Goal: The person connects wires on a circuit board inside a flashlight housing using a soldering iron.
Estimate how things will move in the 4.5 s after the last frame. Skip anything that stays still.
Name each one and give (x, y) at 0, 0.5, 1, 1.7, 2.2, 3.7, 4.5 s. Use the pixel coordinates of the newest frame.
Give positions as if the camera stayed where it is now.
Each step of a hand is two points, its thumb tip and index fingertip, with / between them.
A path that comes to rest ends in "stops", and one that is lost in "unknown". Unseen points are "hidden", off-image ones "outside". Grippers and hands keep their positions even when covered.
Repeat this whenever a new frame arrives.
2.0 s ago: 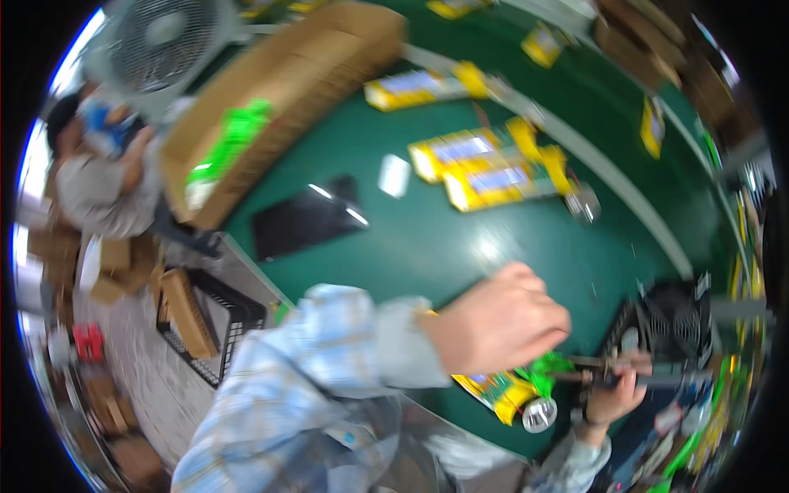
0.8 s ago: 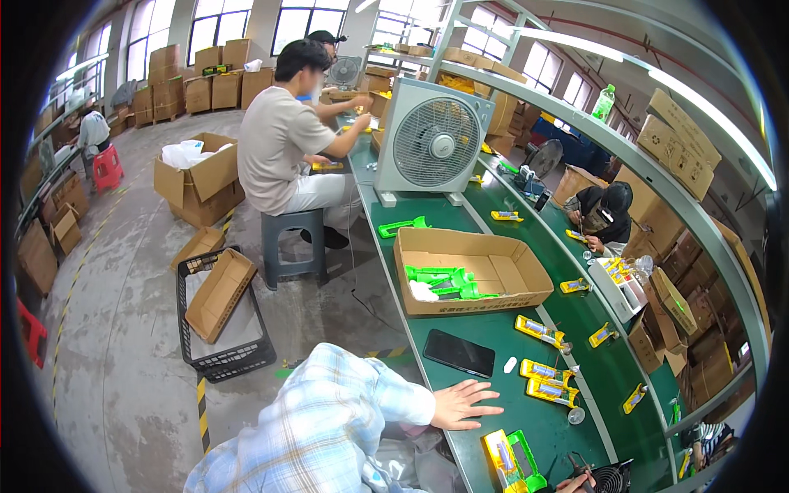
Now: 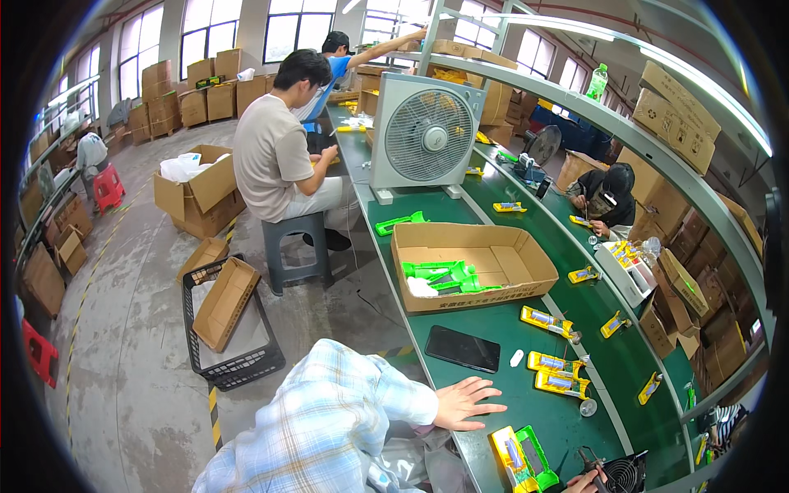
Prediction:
soldering iron with solder feed tube: (598, 470) (599, 470) (599, 468) (596, 469) (593, 486) (585, 481) (590, 478)
right hand: (596, 471)/(592, 472) (597, 470)/(591, 473) (597, 470)/(591, 473) (597, 470)/(593, 472) (594, 479)/(593, 474) (589, 487)/(588, 482) (591, 479)/(593, 473)

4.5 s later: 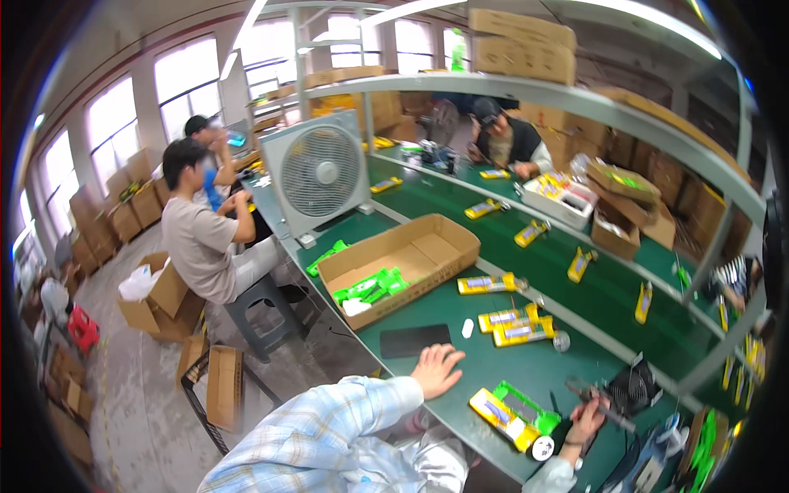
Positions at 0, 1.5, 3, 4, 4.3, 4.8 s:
right hand: (596, 401)/(596, 395) (578, 392)/(578, 387) stops

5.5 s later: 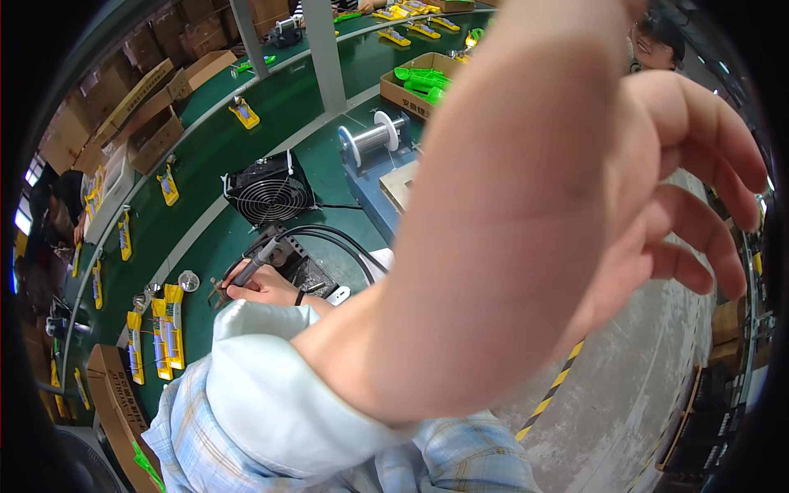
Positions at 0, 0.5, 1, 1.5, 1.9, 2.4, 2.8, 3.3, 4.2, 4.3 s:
soldering iron with solder feed tube: (248, 271) (213, 313) (226, 298) (233, 310) (241, 295) (249, 273) (245, 275) (248, 286) (239, 288) (241, 288)
left hand: (516, 15)/(583, 47) (757, 229)/(742, 299) (230, 304)/(223, 296) (242, 276)/(258, 295) (464, 190)/(482, 293) (596, 287)/(562, 329) (217, 398)/(215, 389) (257, 412)/(246, 396) (282, 379)/(272, 370) (281, 380)/(272, 368)
right hand: (271, 286)/(287, 289) (684, 438)/(636, 412) (686, 456)/(673, 408) (616, 471)/(624, 410) (311, 361)/(310, 328) (234, 292)/(235, 288) (249, 263)/(244, 262) (253, 274)/(246, 266) (246, 277)/(242, 264) (249, 281)/(245, 268)

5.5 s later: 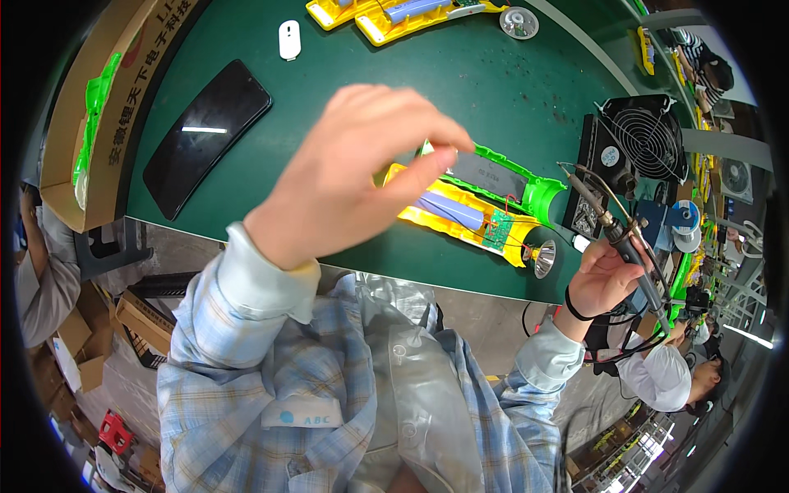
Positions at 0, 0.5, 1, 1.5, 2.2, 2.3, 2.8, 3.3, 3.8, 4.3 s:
soldering iron with solder feed tube: (613, 228) (622, 207) (630, 237) (637, 243) (629, 224) (629, 216) (615, 159) (587, 168) (572, 188) (558, 193)
thin black wire: (498, 243) (498, 243) (498, 243) (517, 246) (544, 251) (543, 246) (472, 202) (437, 184) stops
left hand: (436, 167)/(448, 150) outside (487, 229)/(492, 224) (531, 234)/(535, 224) (534, 251)/(540, 241) (527, 246)/(526, 244) (456, 203)/(453, 193) (421, 184)/(421, 174) (398, 186)/(402, 177) (391, 181)/(391, 179)
right hand: (645, 276)/(637, 234) (654, 252)/(639, 211) (658, 264)/(643, 231) (660, 272)/(649, 236) (657, 253)/(641, 225) (657, 247)/(639, 219) (662, 195)/(632, 157) (640, 187)/(603, 161) (625, 189)/(590, 181) (608, 194)/(576, 189)

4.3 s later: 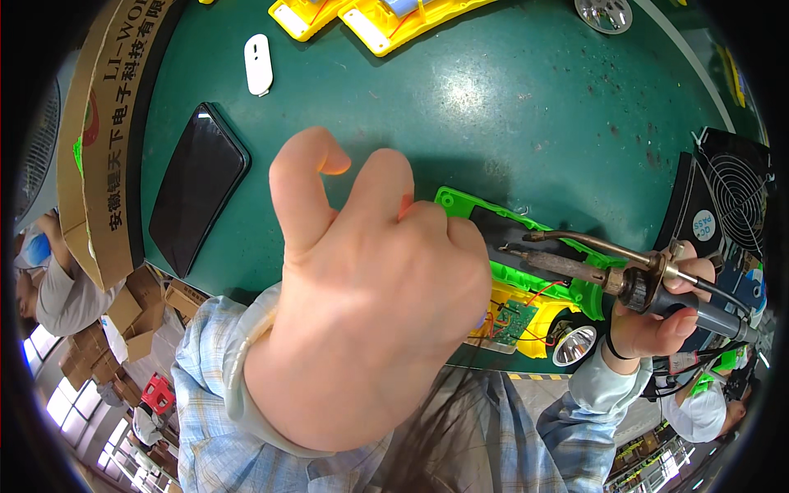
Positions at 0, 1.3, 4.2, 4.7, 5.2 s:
soldering iron with solder feed tube: (637, 288) (616, 295) (601, 290) stops
left hand: (419, 257)/(417, 257) (477, 238)/(474, 242) unknown
right hand: (694, 324)/(661, 279) (665, 360)/(648, 294) (646, 353)/(638, 286) (652, 351)/(637, 285) (647, 347)/(638, 284)

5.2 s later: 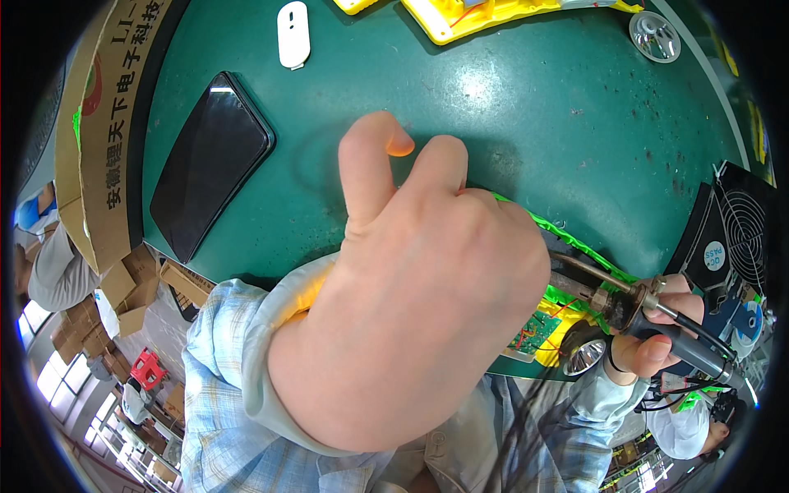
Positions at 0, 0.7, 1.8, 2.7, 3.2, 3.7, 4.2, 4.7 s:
soldering iron with solder feed tube: (623, 309) (622, 308) (638, 315) (635, 311) (626, 312) (622, 310) stops
right hand: (657, 370)/(652, 308) (660, 367)/(648, 307) (679, 353)/(660, 305) (676, 348)/(660, 304) (669, 364)/(655, 304) (659, 372)/(654, 305) (654, 366)/(647, 306) (641, 371)/(645, 308)

